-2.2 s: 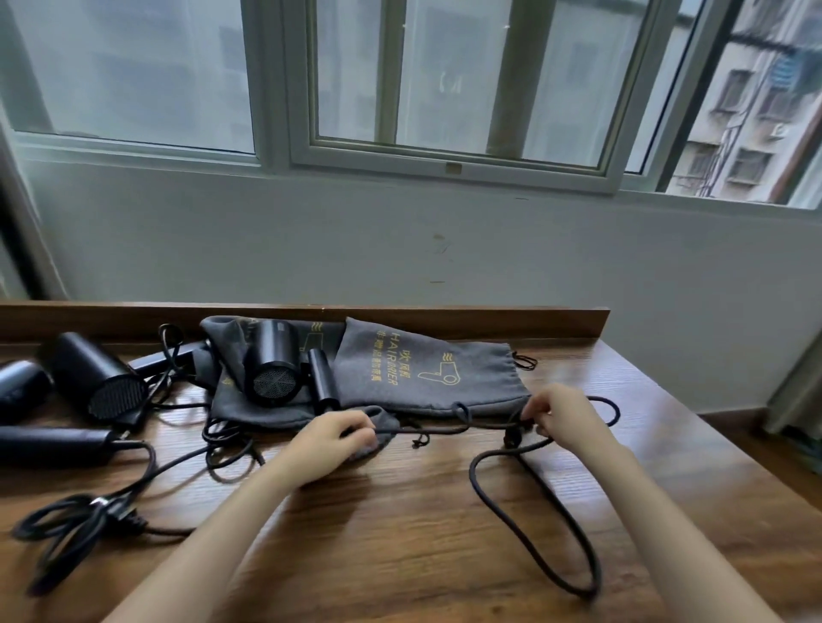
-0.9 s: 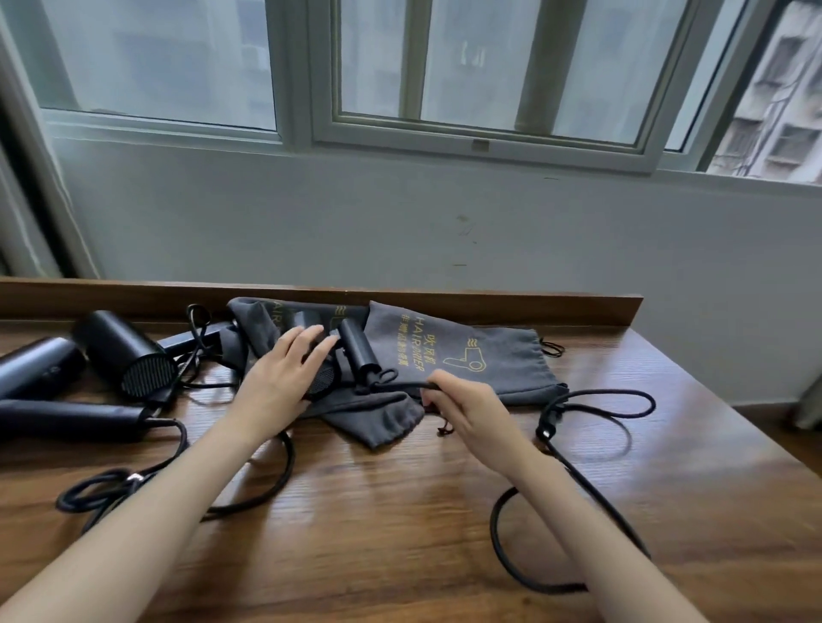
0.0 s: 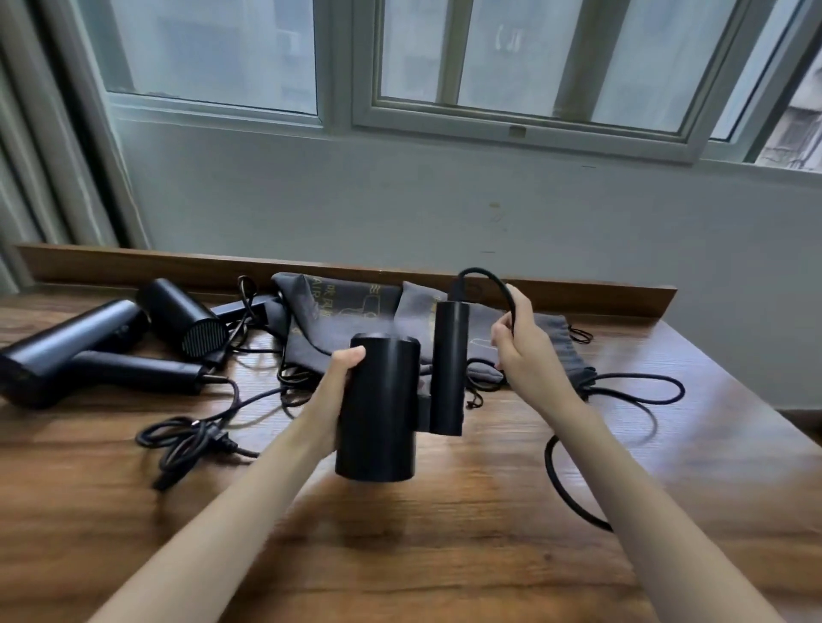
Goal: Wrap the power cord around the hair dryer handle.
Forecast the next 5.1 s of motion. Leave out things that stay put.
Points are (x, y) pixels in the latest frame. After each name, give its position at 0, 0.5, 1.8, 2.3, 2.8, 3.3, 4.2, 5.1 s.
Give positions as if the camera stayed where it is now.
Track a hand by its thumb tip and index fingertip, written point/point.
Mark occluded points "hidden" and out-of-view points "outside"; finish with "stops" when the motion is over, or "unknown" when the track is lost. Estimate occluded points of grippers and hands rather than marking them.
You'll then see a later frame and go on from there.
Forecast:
small black folding hair dryer: (388, 405) (398, 381) (345, 332) (351, 330) (421, 366) (392, 401) (376, 364) (333, 332)
left hand: (370, 351)/(407, 363) (359, 333)/(410, 352) (336, 329)/(355, 311) (355, 336)/(325, 313) (426, 399)/(405, 312) (384, 410)/(407, 350) (391, 380)/(363, 311) (347, 339)/(318, 307)
right hand: (498, 321)/(501, 280) (418, 393)/(416, 353) (439, 379)/(443, 386) (433, 451)/(414, 426) (475, 327)/(479, 323) (505, 278)/(499, 291) (437, 335)/(445, 335) (390, 421)/(402, 417)

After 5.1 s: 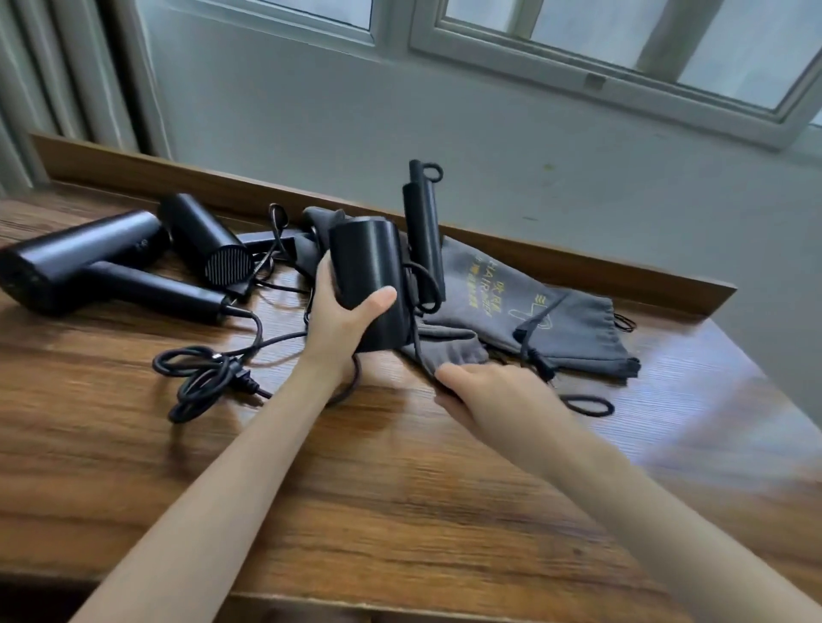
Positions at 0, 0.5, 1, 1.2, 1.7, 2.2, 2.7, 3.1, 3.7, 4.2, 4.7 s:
small black folding hair dryer: (378, 280) (445, 362) (388, 278) (404, 297) (456, 368) (407, 291) (462, 329) (464, 371) (398, 292) (456, 336) (455, 376)
left hand: (393, 290)/(361, 249) (444, 377)/(461, 306) (386, 283)/(390, 262) (422, 310)/(390, 250) (456, 377)/(475, 309) (415, 294)/(400, 259) (460, 375)/(448, 265) (463, 387)/(482, 303) (406, 296)/(382, 258) (463, 369)/(447, 265) (456, 393)/(475, 311)
right hand: (430, 386)/(441, 384) (570, 267)/(555, 273) (447, 384)/(463, 387) (460, 367)/(458, 367) (584, 287)/(569, 290) (462, 368)/(464, 359) (536, 354)/(535, 348) (555, 284)/(544, 290) (451, 379)/(449, 361) (514, 318)/(513, 317) (526, 345)/(525, 346)

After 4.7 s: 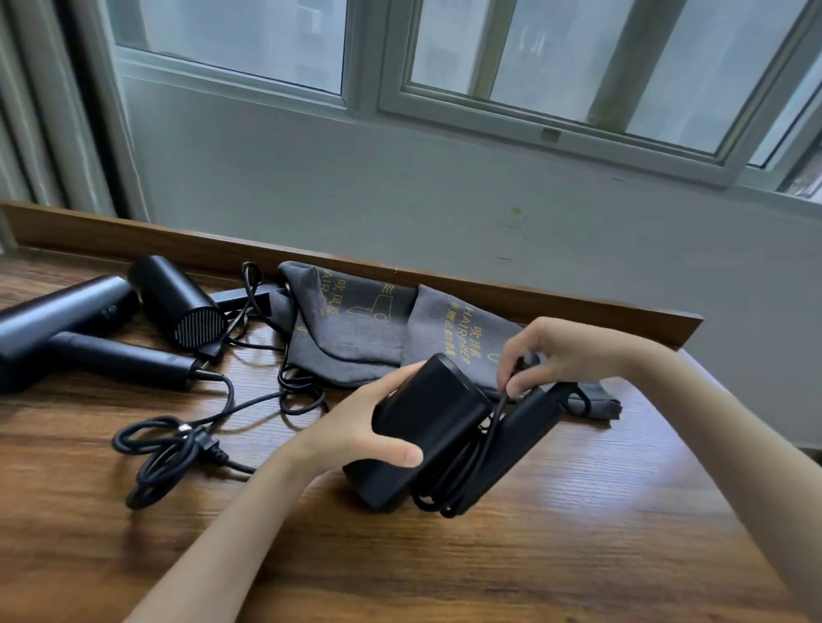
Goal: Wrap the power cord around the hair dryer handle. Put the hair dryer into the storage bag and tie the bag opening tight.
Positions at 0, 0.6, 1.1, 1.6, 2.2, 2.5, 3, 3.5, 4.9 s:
small black folding hair dryer: (432, 434) (402, 373) (470, 352) (625, 344) (591, 352) (545, 377) (556, 448) (555, 523) (432, 435)
gray drawstring storage bag: (488, 344) (488, 344) (488, 344) (526, 348) (378, 358) (382, 355) (362, 359) (373, 366) (411, 366)
left hand: (432, 455)/(448, 365) (406, 389)/(395, 328) (472, 365)/(418, 311) (475, 385)/(497, 378) (275, 323)/(288, 331) (387, 467)/(371, 442) (358, 362)/(355, 379) (394, 344)/(401, 339) (400, 417)/(416, 392)
right hand: (501, 397)/(500, 399) (464, 354)/(426, 354) (433, 410)/(493, 354) (611, 373)/(591, 351) (587, 380)/(557, 349) (552, 396)/(518, 365) (568, 435)/(511, 397) (559, 501)/(506, 429) (428, 424)/(430, 397)

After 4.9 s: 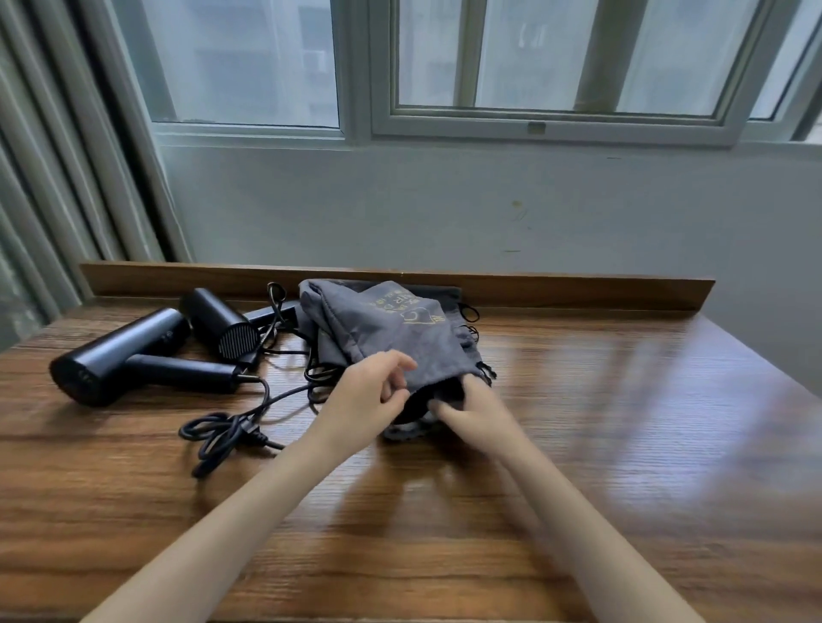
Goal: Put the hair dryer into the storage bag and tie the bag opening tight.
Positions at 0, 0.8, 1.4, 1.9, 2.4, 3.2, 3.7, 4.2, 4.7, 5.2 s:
small black folding hair dryer: (424, 398) (405, 417) hidden hidden hidden hidden hidden hidden hidden hidden
gray drawstring storage bag: (398, 342) (403, 353) (407, 353) (414, 356) (409, 355) stops
left hand: (402, 391)/(413, 368) (344, 392)/(350, 410) (399, 430)/(422, 418) (358, 375)/(362, 414) (378, 392)/(354, 422) (401, 376)/(405, 411) (399, 406)/(385, 412) (411, 426)/(424, 448) (414, 436)/(415, 459) (415, 438)/(430, 449)
right hand: (432, 399)/(434, 377) (503, 397)/(506, 402) (522, 400)/(526, 409) (531, 409)/(500, 394) (511, 375)/(518, 384) (487, 380)/(477, 400) (459, 397)/(471, 408) (464, 428)/(461, 424) (460, 404)/(460, 400) (482, 406)/(479, 411)

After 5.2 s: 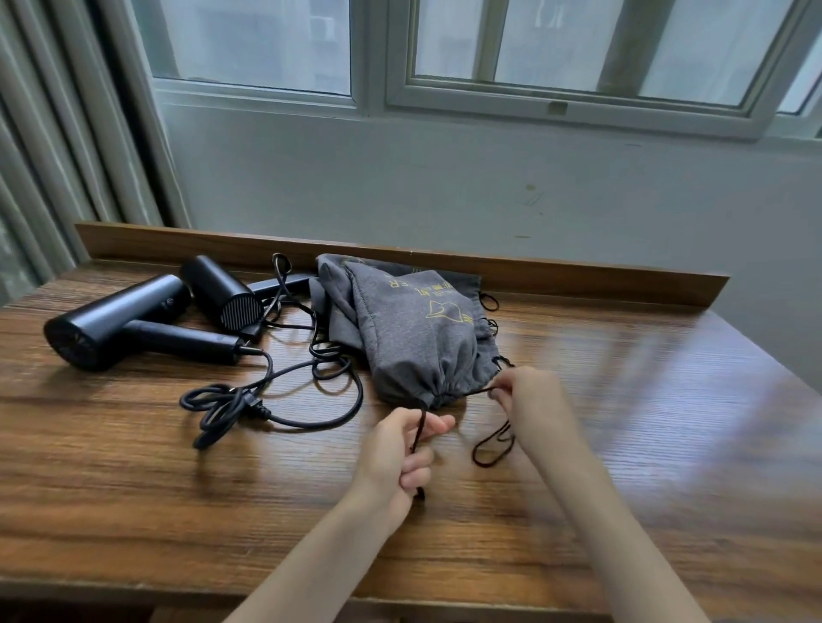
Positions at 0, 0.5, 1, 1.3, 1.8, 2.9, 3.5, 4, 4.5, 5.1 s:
gray drawstring storage bag: (417, 331) (416, 333) (415, 330) (417, 331) (413, 332) (418, 331) (419, 333) (416, 338) (433, 309) (585, 343)
left hand: (424, 420)/(440, 432) (439, 427)/(449, 466) (431, 430)/(428, 433) (415, 447)/(413, 450) (416, 409)/(422, 428) (402, 396)/(407, 406) (393, 384)/(403, 383) (391, 325)/(372, 346) (432, 304)/(411, 309) (594, 329)/(569, 339)
right hand: (491, 391)/(488, 396) (445, 403)/(434, 399) (433, 410)/(420, 421) (430, 425)/(433, 431) (458, 380)/(454, 387) (484, 408)/(469, 387) (483, 388)/(477, 374) (454, 309)/(454, 332) (457, 299)/(450, 299) (623, 326)/(635, 326)

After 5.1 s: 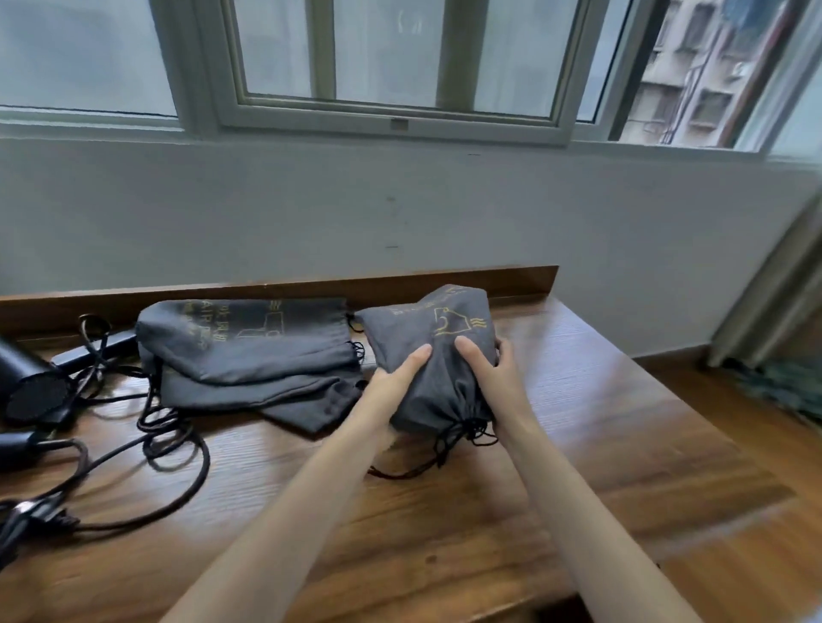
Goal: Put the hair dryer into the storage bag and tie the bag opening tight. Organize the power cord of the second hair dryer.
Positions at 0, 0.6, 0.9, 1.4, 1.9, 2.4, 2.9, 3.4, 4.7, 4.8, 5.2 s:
gray drawstring storage bag: (434, 357) (568, 237) (557, 235) (355, 304) stops
large dark long-barreled hair dryer: (15, 450) (15, 450) (15, 450) (15, 450) (15, 450) (15, 450) outside outside (67, 448) (70, 448) (77, 370)
left hand: (432, 346)/(421, 355) (550, 314)/(529, 317) (551, 314)/(528, 314) (517, 322)/(528, 323) (178, 433)/(195, 412) (3, 512)/outside outside/(46, 439) (132, 435)/(143, 398) (115, 459)/(63, 404) (114, 460)/(70, 404) (101, 433)/(85, 366)
right hand: (456, 339)/(472, 334) (585, 303)/(580, 308) (586, 304)/(578, 298) (590, 296)/(580, 279) (338, 380)/(317, 366) (50, 507)/(42, 466) (75, 527)/(93, 493) (352, 352)/(356, 340) (186, 448)/(179, 410) (172, 481)/(186, 432) (191, 407)/(204, 412)

